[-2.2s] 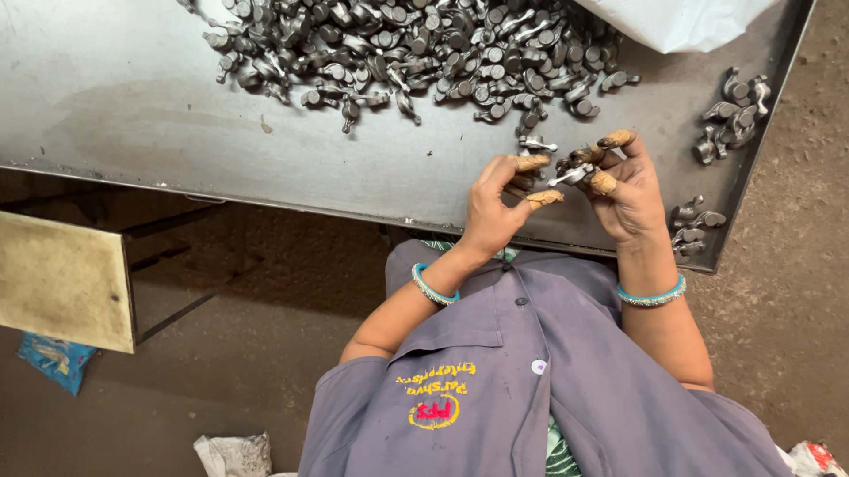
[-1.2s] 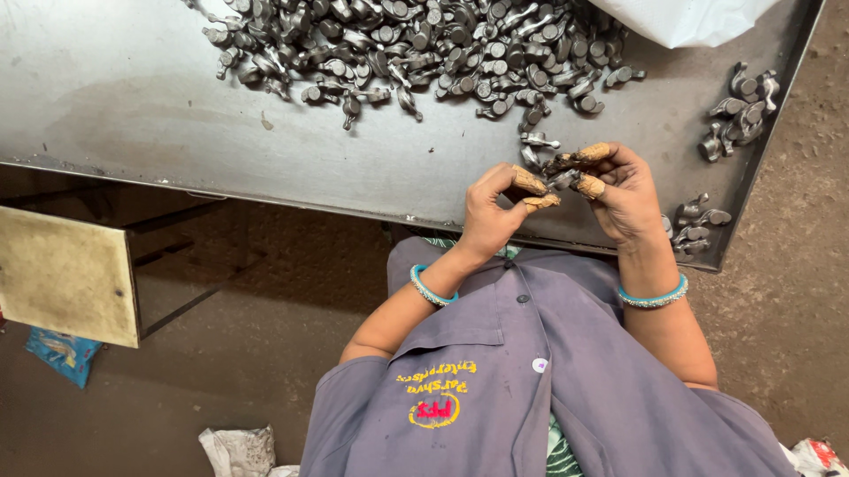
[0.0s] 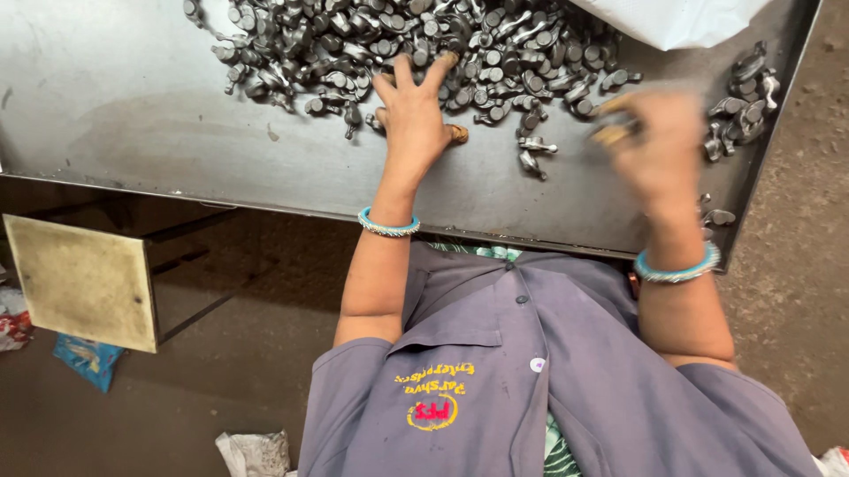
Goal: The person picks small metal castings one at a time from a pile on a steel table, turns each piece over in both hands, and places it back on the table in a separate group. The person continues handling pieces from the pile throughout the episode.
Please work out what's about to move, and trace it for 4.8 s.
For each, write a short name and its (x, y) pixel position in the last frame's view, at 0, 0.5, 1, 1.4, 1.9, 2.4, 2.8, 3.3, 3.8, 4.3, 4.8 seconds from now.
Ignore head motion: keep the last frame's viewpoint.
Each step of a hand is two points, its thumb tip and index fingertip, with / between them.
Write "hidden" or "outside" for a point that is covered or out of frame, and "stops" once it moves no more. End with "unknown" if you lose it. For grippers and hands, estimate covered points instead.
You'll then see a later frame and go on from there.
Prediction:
small metal casting: (536, 144) (550, 163) hidden hidden hidden hidden hidden hidden hidden hidden hidden
small metal casting: (531, 163) (531, 163) (531, 163) (557, 159) (571, 178) hidden hidden hidden hidden hidden hidden
small metal casting: hidden hidden hidden hidden hidden (526, 183) (556, 180) (554, 192) hidden hidden hidden
small metal casting: hidden hidden hidden hidden hidden hidden hidden (514, 152) (509, 162) (538, 165) (553, 187)
left hand: (455, 138)/(452, 61) (490, 177)/(476, 115) (494, 205)/(473, 138) (488, 226)/(480, 154) (522, 186)/(510, 142) (489, 166)/(481, 140) (502, 171)/(493, 145) (522, 189)/(525, 167) (494, 157)/(496, 148) (518, 168)/(520, 167) (532, 178)/(533, 177)
right hand: (610, 144)/(616, 122) (566, 166)/(571, 156) (537, 167)/(553, 131) (564, 166)/(582, 136) (586, 181)/(586, 164) (551, 184)/(560, 148) (563, 189)/(573, 163) (567, 189)/(571, 168) (552, 161)/(548, 138) (555, 178)/(549, 161) (572, 186)/(563, 177)

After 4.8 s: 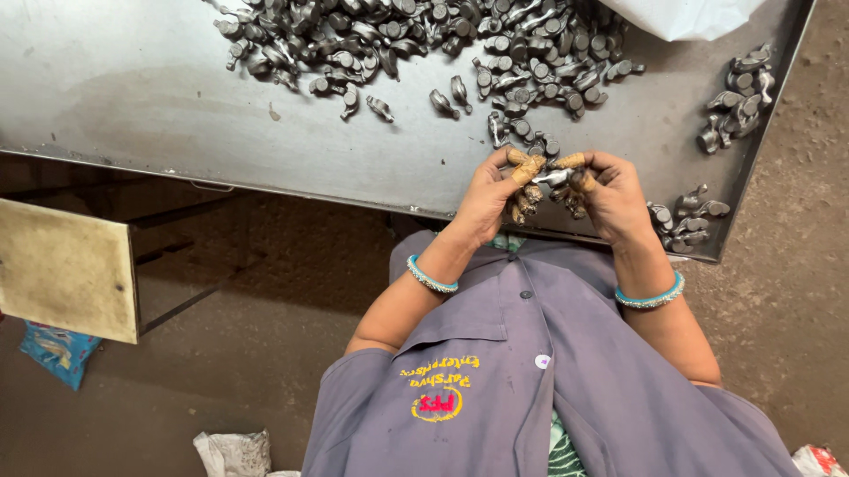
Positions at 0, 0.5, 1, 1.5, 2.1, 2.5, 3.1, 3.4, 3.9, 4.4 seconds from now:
small metal casting: (554, 176) (587, 123) hidden hidden hidden hidden hidden hidden hidden hidden
small metal casting: (552, 148) (552, 148) (562, 179) (594, 164) hidden hidden hidden hidden hidden hidden
small metal casting: hidden (534, 159) (534, 159) (534, 159) (519, 168) (587, 158) (578, 167) (569, 169) stops
small metal casting: hidden hidden hidden hidden (498, 165) (545, 161) stops
left hand: (534, 166)/(535, 166) (508, 165)/(493, 152) (499, 176)/(504, 138) (510, 174)/(510, 142) (500, 177)/(504, 147) (541, 186)/(536, 152) (554, 184)/(545, 148) (556, 188)/(543, 154) (560, 182)/(542, 150) (562, 185)/(544, 144)
right hand: (573, 176)/(564, 168) (575, 151)/(583, 104) (559, 186)/(575, 161) (609, 160)/(586, 156) (535, 181)/(530, 159) (599, 163)/(607, 133) (596, 173)/(595, 144) (588, 174)/(589, 147) (578, 177)/(576, 153) (581, 171)/(580, 149)

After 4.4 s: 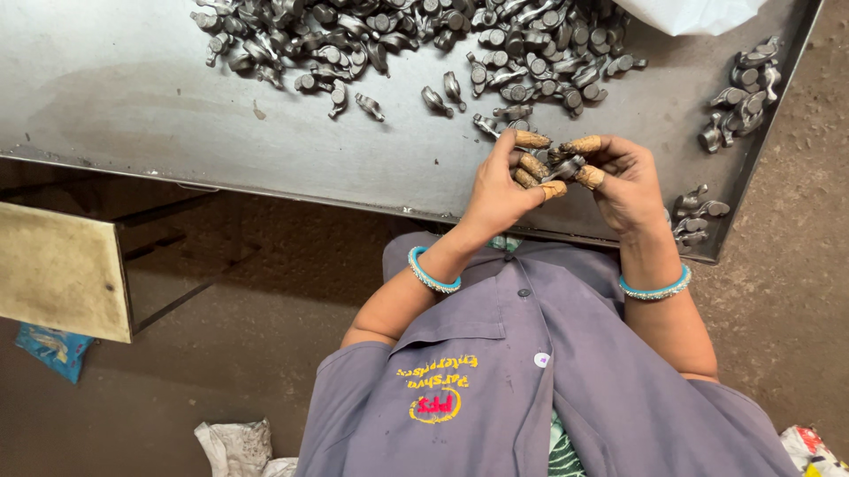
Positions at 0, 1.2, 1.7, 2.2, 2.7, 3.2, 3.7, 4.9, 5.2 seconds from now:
small metal casting: (566, 168) (560, 172) (552, 171) (594, 82) hidden hidden hidden hidden hidden
small metal casting: (542, 157) (542, 157) (542, 157) (542, 157) (553, 155) (578, 158) hidden hidden hidden
small metal casting: hidden hidden hidden hidden hidden hidden (485, 134) (544, 163) (549, 163)
left hand: (560, 185)/(541, 142) (536, 169)/(536, 151) (520, 168)/(529, 148) (490, 150)/(489, 135) (503, 158)/(493, 126) (506, 146)/(502, 127) (470, 129)/(472, 117) (520, 160)/(535, 154) (527, 160)/(538, 161)
right hand: (579, 170)/(578, 147) (582, 174)/(564, 158) (580, 167)/(558, 159) (586, 156)/(601, 128) (553, 163)/(572, 141) (595, 162)/(578, 153) (539, 145)/(542, 111) (571, 148)/(555, 150) (570, 151)/(558, 149)

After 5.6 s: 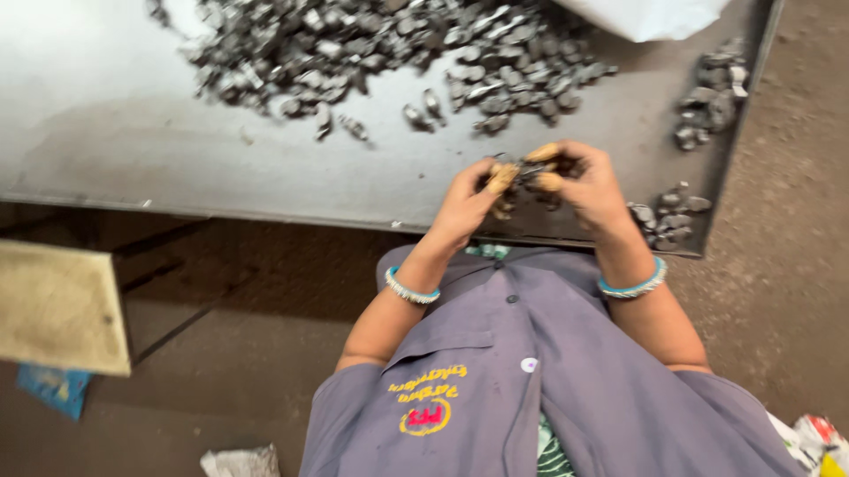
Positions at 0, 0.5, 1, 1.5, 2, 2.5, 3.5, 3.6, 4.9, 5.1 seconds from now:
small metal casting: (529, 172) (736, 68) (660, 92) stops
small metal casting: hidden (502, 162) (502, 159) (537, 167) (590, 77) hidden hidden hidden hidden hidden
small metal casting: hidden hidden hidden hidden hidden (581, 121) (539, 164) (540, 164) (540, 178) (568, 173)
small metal casting: (417, 118) (417, 118) (443, 137) (467, 166) (473, 170) (491, 167) hidden hidden hidden hidden
small metal casting: (432, 106) (432, 106) (445, 119) (473, 140) (475, 140) (485, 137) hidden hidden hidden hidden
left hand: (512, 179)/(516, 176) (438, 142)/(418, 66) (453, 160)/(451, 92) (472, 183)/(465, 124) (474, 187)/(468, 127) (498, 179)/(476, 125) (509, 174)/(498, 158) (518, 183)/(502, 162) (518, 182)/(520, 174) (518, 189)/(512, 176)
right hand: (540, 174)/(536, 158) (729, 79)/(748, 64) (506, 173)/(509, 144) (549, 174)/(552, 151) (589, 93)/(615, 55) (572, 134)/(583, 112) (560, 162)/(552, 142) (558, 161)/(553, 142) (555, 163)/(548, 165) (581, 161)/(579, 162)

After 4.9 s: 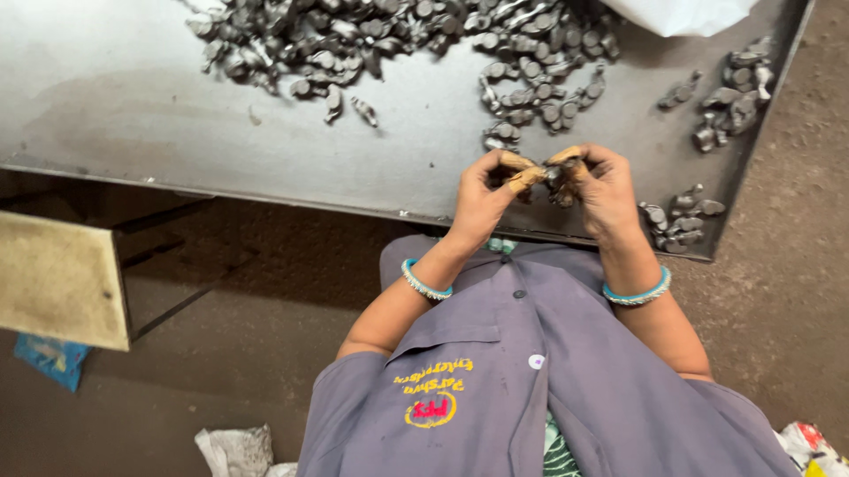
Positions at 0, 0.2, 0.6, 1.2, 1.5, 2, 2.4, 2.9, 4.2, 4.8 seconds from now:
small metal casting: (552, 174) (580, 170) (682, 168) hidden hidden hidden hidden hidden hidden hidden
small metal casting: (593, 86) (593, 86) (593, 86) (593, 86) (593, 86) (595, 146) (600, 165) (634, 66) hidden hidden
small metal casting: hidden hidden hidden hidden hidden (563, 132) (563, 132) (563, 132) (548, 181) hidden
left hand: (530, 176)/(532, 168) (529, 183)/(524, 170) (521, 185)/(516, 172) (526, 201)/(524, 179) (529, 200)/(523, 183) (526, 200)/(521, 182) (526, 198)/(521, 181) (511, 196)/(511, 173) (521, 178)/(518, 163) (503, 161)/(494, 122)
right hand: (567, 159)/(560, 161) (594, 158)/(592, 159) (699, 159)/(709, 161) (659, 131)/(658, 110) (632, 114)/(636, 93) (587, 163)/(610, 144) (615, 168)/(619, 147) (611, 124)/(634, 94) (558, 172)/(557, 165) (552, 134)/(568, 108)

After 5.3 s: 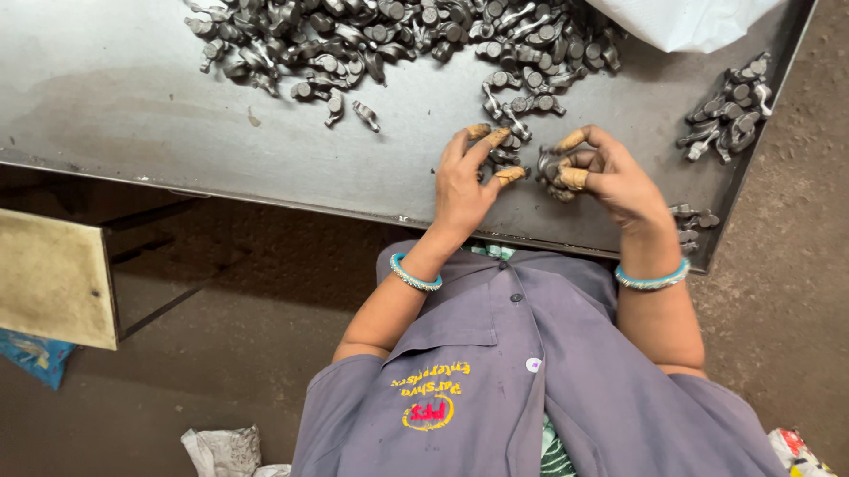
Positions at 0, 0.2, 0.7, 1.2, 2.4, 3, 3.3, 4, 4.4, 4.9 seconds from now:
small metal casting: (550, 167) (590, 94) hidden hidden hidden hidden hidden hidden hidden hidden
small metal casting: (517, 126) (517, 126) (536, 139) (565, 158) hidden hidden hidden hidden hidden hidden
small metal casting: hidden hidden (505, 172) (517, 169) (521, 173) (497, 170) (537, 154) (562, 168) hidden hidden
small metal casting: hidden hidden hidden hidden hidden hidden (526, 182) (526, 182) (520, 182) (557, 174)
left hand: (508, 171)/(499, 134) (506, 177)/(502, 140) (496, 184)/(495, 159) (517, 180)/(505, 154) (508, 164)/(507, 164) (466, 141)/(466, 129) (513, 182)/(495, 144) (514, 155)/(508, 134) (506, 137)/(516, 86) (507, 171)/(521, 128)
right hand: (563, 171)/(562, 147) (584, 127)/(595, 92) (538, 153)/(545, 130) (571, 168)/(600, 139) (535, 178)/(531, 159) (500, 181)/(501, 158) (542, 161)/(557, 137) (566, 153)/(566, 141) (527, 193)/(522, 176) (573, 182)/(585, 159)

